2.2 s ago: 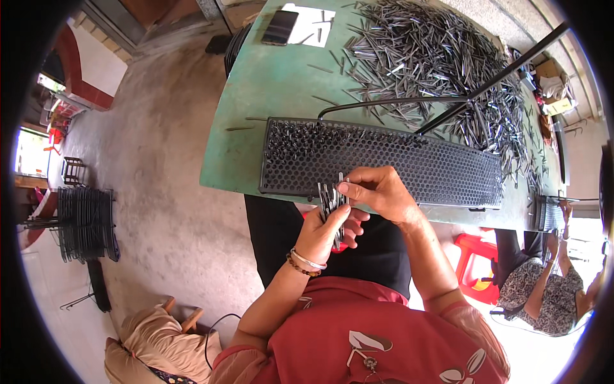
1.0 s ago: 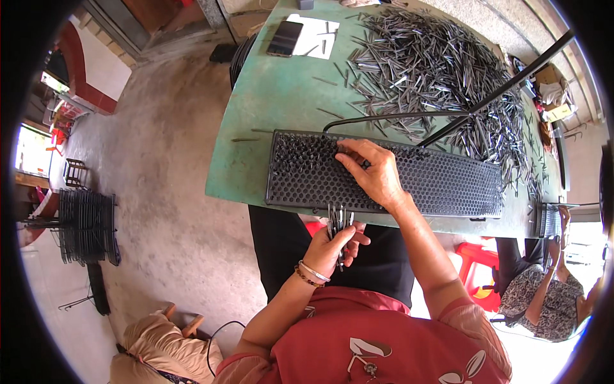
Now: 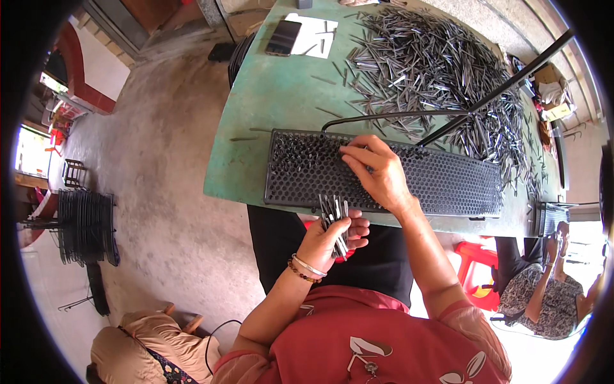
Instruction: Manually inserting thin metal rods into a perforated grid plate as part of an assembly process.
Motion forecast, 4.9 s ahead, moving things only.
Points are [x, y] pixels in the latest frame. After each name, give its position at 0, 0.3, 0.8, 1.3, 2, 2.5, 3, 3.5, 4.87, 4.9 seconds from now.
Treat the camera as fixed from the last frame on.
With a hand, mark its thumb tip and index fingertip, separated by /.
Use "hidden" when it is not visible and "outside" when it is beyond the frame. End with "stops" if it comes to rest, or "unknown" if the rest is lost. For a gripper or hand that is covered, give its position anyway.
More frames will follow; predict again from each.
bundle of thin metal rods: [335, 223] [339, 228] [335, 224] [330, 221] [340, 225] [339, 222] [348, 220] [349, 225] [347, 219] [347, 219]
thin metal rod: hidden hidden hidden hidden hidden [346, 206] [371, 152] hidden hidden hidden
left hand: [346, 219]/[357, 214] [349, 224]/[360, 220] [346, 222]/[356, 217] [342, 218]/[349, 216] [348, 224]/[359, 223] [349, 219]/[361, 216] [360, 219]/[369, 215] [358, 225]/[367, 221] [358, 218]/[368, 212] [359, 218]/[368, 212]
right hand: [351, 160]/[348, 150] [348, 155]/[345, 143] [347, 155]/[348, 145] [347, 190]/[348, 183] [334, 150]/[331, 139] [349, 197]/[349, 195] [381, 139]/[378, 141] [363, 140]/[364, 134] [366, 181]/[364, 173] [367, 174]/[366, 166]

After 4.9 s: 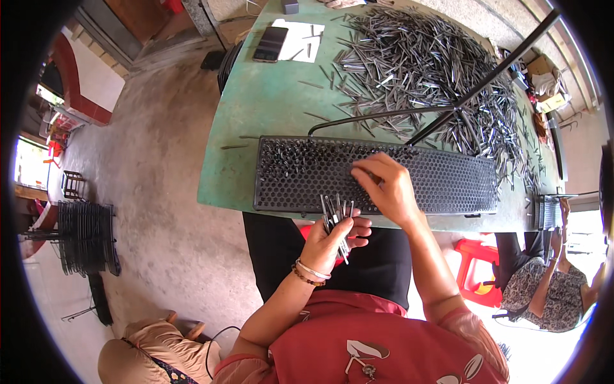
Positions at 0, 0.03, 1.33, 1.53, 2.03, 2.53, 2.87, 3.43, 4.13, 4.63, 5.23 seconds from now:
thin metal rod: hidden hidden hidden [345, 209] [352, 159] [343, 147] hidden hidden hidden hidden hidden
right hand: [354, 183]/[352, 175] [355, 176]/[354, 168] [359, 164]/[361, 153] [354, 206]/[353, 201] [357, 156]/[357, 152] [350, 149]/[349, 143] [347, 155]/[346, 145] [346, 158]/[344, 146] [352, 163]/[351, 150] [365, 187]/[361, 187] [364, 195]/[361, 188]

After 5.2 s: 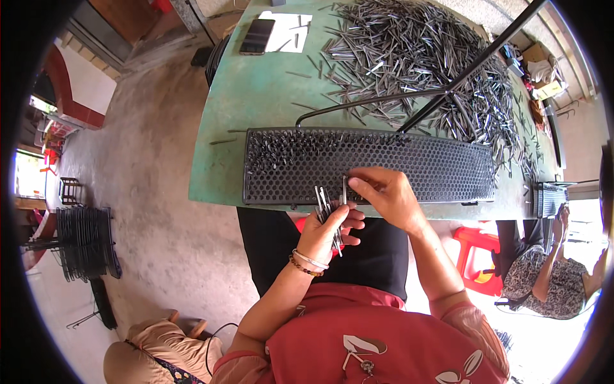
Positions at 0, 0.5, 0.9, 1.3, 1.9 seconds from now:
thin metal rod: hidden [352, 202] [364, 141] [349, 141] hidden
right hand: [354, 185]/[352, 178] [356, 203]/[356, 199] [372, 152]/[369, 148] [352, 144]/[354, 138] [342, 144]/[347, 136]

